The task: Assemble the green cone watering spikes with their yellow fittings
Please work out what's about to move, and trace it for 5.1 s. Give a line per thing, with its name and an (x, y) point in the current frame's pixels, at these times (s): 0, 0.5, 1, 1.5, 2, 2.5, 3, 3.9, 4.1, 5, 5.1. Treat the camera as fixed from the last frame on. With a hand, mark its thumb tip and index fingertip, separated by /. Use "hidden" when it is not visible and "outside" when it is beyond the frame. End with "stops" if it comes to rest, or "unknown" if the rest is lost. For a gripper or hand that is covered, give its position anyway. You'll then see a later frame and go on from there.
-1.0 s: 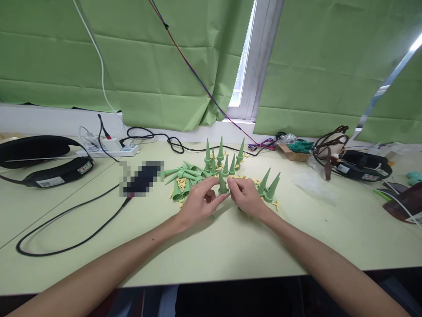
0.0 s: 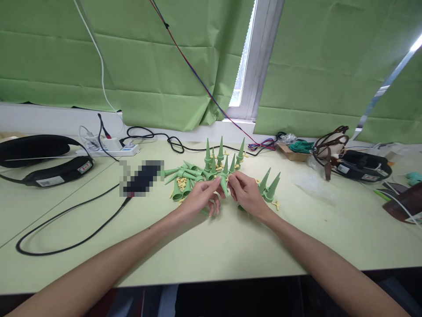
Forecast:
green cone spike: (224, 185) (229, 195) (221, 186) (222, 184) (221, 186) (221, 182) (227, 179) (225, 192) (226, 192) (222, 183) (220, 184)
left hand: (223, 178)/(224, 195) (228, 191)/(223, 196) (226, 194)/(220, 188) (223, 182)/(222, 197) (221, 180)/(222, 190) (227, 191)/(221, 191) (225, 188)/(223, 181) (226, 187)/(219, 192) (228, 191)/(219, 188) (220, 178)/(219, 192) (219, 176)/(220, 191)

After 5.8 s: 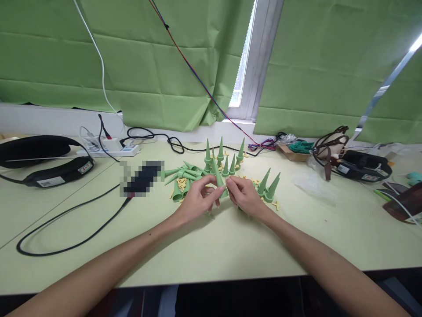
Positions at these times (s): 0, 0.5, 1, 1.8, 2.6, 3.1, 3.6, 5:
left hand: (226, 190)/(220, 189) (225, 190)/(221, 185) (221, 178)/(222, 198) (229, 195)/(223, 189) (220, 178)/(223, 192) (226, 186)/(219, 193) (223, 194)/(228, 189) (227, 187)/(221, 195)

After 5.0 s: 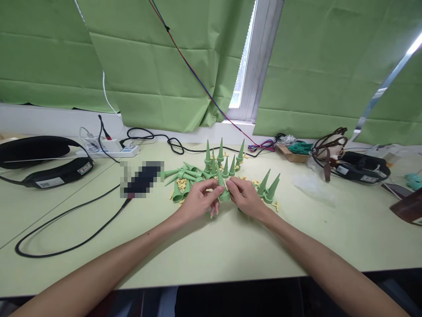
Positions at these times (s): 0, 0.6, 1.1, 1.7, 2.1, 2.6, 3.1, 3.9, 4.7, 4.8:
green cone spike: (222, 187) (222, 187) (221, 184) (220, 184) (220, 184) (220, 184) (220, 184) (213, 184) (214, 188) (215, 188)
left hand: (228, 188)/(222, 196) (225, 186)/(223, 191) (221, 180)/(219, 198) (223, 183)/(223, 200) (223, 183)/(223, 200) (223, 182)/(221, 199) (223, 181)/(219, 197) (219, 185)/(213, 191) (212, 183)/(210, 177) (213, 182)/(210, 181)
right hand: (227, 182)/(236, 195) (225, 185)/(236, 194) (219, 194)/(232, 199) (219, 197)/(229, 201) (219, 198)/(227, 202) (218, 196)/(230, 201) (218, 195)/(231, 202) (233, 174)/(242, 187) (237, 181)/(229, 179) (237, 180)/(228, 180)

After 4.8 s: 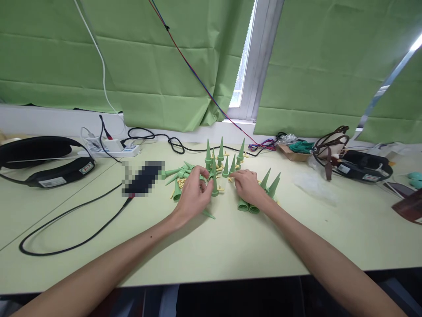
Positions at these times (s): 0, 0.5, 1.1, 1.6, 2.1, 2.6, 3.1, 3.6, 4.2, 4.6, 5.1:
green cone spike: (215, 187) (214, 186) (214, 186) (214, 186) (214, 182) (213, 179) (213, 175) (215, 187) (209, 177) stops
yellow valve fitting: (221, 191) (221, 191) (221, 191) (221, 191) hidden hidden hidden hidden (218, 180) stops
small yellow screw fitting: hidden hidden (229, 185) (228, 174) (219, 182) (219, 183) (225, 178) (225, 179) (224, 179) (224, 180) (223, 182)
left hand: (213, 181)/(210, 180) (231, 214)/(225, 222) (230, 214)/(223, 223) (231, 204)/(226, 211) (219, 183)/(216, 189) (218, 181)/(217, 189) (216, 183)/(213, 173) (218, 191)/(218, 193) (216, 180)/(214, 182) stops
right hand: (237, 180)/(228, 179) (239, 184)/(226, 184) (232, 185)/(229, 187) (232, 176)/(229, 178) (224, 186)/(219, 185) (224, 186)/(220, 186) (229, 181)/(227, 181) (228, 181)/(226, 181) (228, 180)/(226, 181) (227, 181)/(224, 183) (225, 184)/(222, 185)

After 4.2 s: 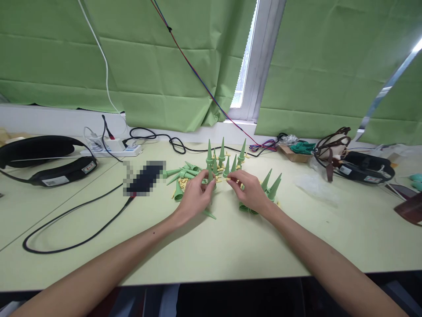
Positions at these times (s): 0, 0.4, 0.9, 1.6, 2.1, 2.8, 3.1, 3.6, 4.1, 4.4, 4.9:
green cone spike: (210, 177) (210, 177) (213, 179) (213, 182) (212, 181) (214, 184) stops
left hand: (217, 180)/(215, 182) (218, 179)/(216, 181) (219, 181)/(218, 183) (223, 187)/(220, 184) (224, 185)/(220, 182) (223, 188)/(222, 186) stops
right hand: (229, 181)/(227, 181) (228, 181)/(225, 183) (226, 184)/(223, 185) (227, 183)/(224, 185) (227, 182)/(224, 183) (228, 181)/(231, 190) (228, 180)/(234, 194) (227, 184)/(225, 186) (227, 181)/(234, 193) (227, 180)/(232, 193) (227, 183)/(227, 190)

